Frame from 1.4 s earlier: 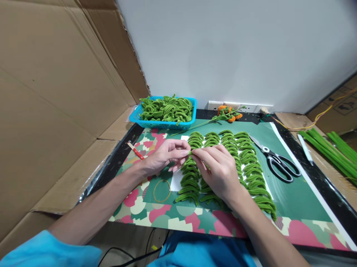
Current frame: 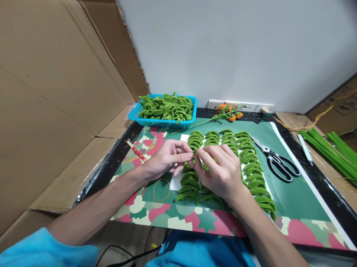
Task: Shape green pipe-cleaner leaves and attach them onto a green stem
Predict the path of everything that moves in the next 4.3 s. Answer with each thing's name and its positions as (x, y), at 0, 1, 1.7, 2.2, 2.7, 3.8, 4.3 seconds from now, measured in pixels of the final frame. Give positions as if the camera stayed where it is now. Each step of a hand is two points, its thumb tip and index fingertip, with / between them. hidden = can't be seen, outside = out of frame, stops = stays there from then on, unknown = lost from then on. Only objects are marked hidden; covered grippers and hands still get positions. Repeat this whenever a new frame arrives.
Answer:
left hand: (196, 156)/(190, 158) (199, 152)/(193, 159) (195, 153)/(195, 153) (193, 150)/(189, 155) (193, 155)/(189, 158) (193, 155)/(196, 156) (186, 156)/(195, 156)
right hand: (196, 154)/(195, 157) (198, 154)/(200, 165) (198, 155)/(197, 160) (193, 154)/(195, 151) (194, 156)/(195, 157) (194, 148)/(196, 160) (191, 148)/(202, 161)

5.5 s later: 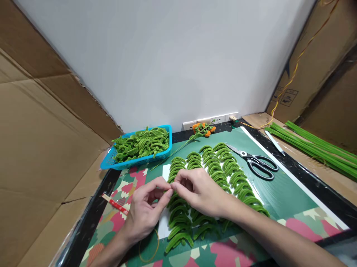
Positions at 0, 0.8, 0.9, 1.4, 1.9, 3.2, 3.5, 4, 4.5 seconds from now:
left hand: (172, 191)/(170, 193) (171, 180)/(170, 186) (171, 182)/(168, 187) (171, 187)/(175, 187) (172, 181)/(170, 194) (172, 185)/(172, 187) (174, 187)/(175, 190) (173, 185)/(173, 184) (174, 189)/(173, 192)
right hand: (172, 186)/(178, 194) (174, 182)/(175, 187) (173, 179)/(177, 188) (178, 178)/(180, 185) (177, 183)/(177, 188) (176, 180)/(178, 188) (179, 182)/(182, 189) (179, 181)/(181, 188) (180, 183)/(182, 192)

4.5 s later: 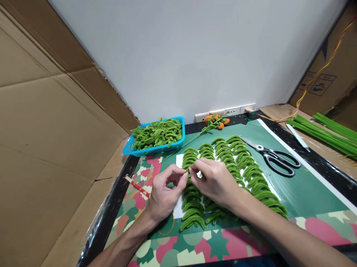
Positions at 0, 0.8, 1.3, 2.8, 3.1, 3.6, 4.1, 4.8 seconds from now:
small curved green pipe-cleaner leaf: (189, 171) (189, 169) (193, 170) (202, 143) (204, 143) (207, 148) (204, 147) (203, 143)
left hand: (186, 174)/(186, 177) (186, 172)/(186, 175) (189, 175)/(190, 179) (178, 171)/(182, 174) (178, 173)/(183, 176) (179, 174)/(183, 177) (176, 171)/(180, 173) (173, 166)/(175, 165)
right hand: (193, 170)/(195, 178) (192, 171)/(188, 177) (194, 170)/(192, 177) (197, 146)/(197, 147) (198, 144)/(197, 146) (198, 148)/(197, 150) (195, 146)/(192, 150) (238, 120)/(229, 121)

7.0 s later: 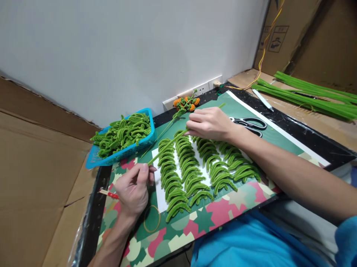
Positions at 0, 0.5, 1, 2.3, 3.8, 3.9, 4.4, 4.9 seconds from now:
long green pipe cleaner: (184, 134) (174, 119) (168, 128) (172, 136) (161, 146) (162, 146) (164, 143) (166, 143)
left hand: (147, 164)/(154, 174) (147, 162)/(156, 168) (159, 169)/(167, 176) (159, 168)/(159, 175) (147, 175)/(149, 181) (147, 175)/(149, 180) (151, 166)/(153, 161) (156, 169)/(156, 174)
right hand: (183, 131)/(192, 129) (183, 122)/(175, 133) (170, 164)/(161, 162) (169, 146)/(167, 141) (196, 125)/(168, 118) (196, 124)/(167, 117) (187, 126)/(173, 123) (183, 120)/(177, 119)

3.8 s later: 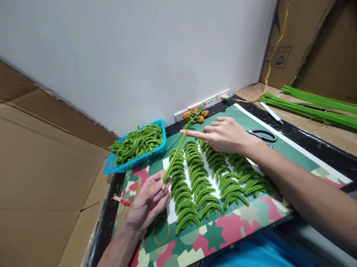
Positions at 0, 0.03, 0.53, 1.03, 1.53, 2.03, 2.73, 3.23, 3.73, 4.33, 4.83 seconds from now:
long green pipe cleaner: (176, 154) (176, 154) (177, 152) (179, 152) (177, 157) (181, 159) (180, 160) (180, 157) (179, 153) (181, 162) (181, 162)
left hand: (163, 181)/(163, 187) (163, 181)/(164, 187) (166, 173)/(167, 169) (169, 176)/(168, 181) (166, 174)/(166, 179) (169, 178)/(169, 184) (166, 175)/(167, 182) (166, 174)/(168, 180) (161, 168)/(171, 177) (159, 168)/(171, 174) (164, 170)/(172, 177)
right hand: (207, 135)/(182, 129) (207, 134)/(182, 128) (200, 137)/(186, 133) (196, 131)/(191, 129) (192, 143)/(193, 143) (196, 141)/(197, 137) (195, 142)/(200, 143) (193, 142)/(200, 143) (194, 140)/(200, 142) (194, 144)/(201, 146) (193, 145)/(200, 147)

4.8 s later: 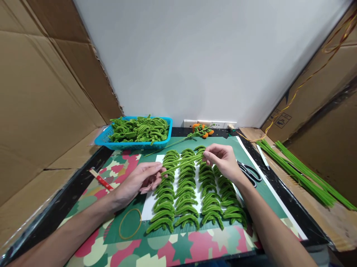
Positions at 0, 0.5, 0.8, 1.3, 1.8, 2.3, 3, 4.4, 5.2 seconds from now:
left hand: (165, 164)/(165, 174) (164, 163)/(164, 177) (165, 167)/(163, 179) (163, 161)/(163, 180) (162, 162)/(158, 178) (163, 164)/(156, 176) (164, 164)/(159, 174) (163, 159)/(155, 171) (161, 161)/(155, 172)
right hand: (202, 154)/(204, 158) (199, 160)/(201, 158) (200, 158)/(202, 158) (198, 161)/(201, 159) (198, 160)/(201, 159) (199, 161)/(200, 162) (203, 158)/(204, 157) (198, 161)/(200, 159) (200, 158)/(203, 161)

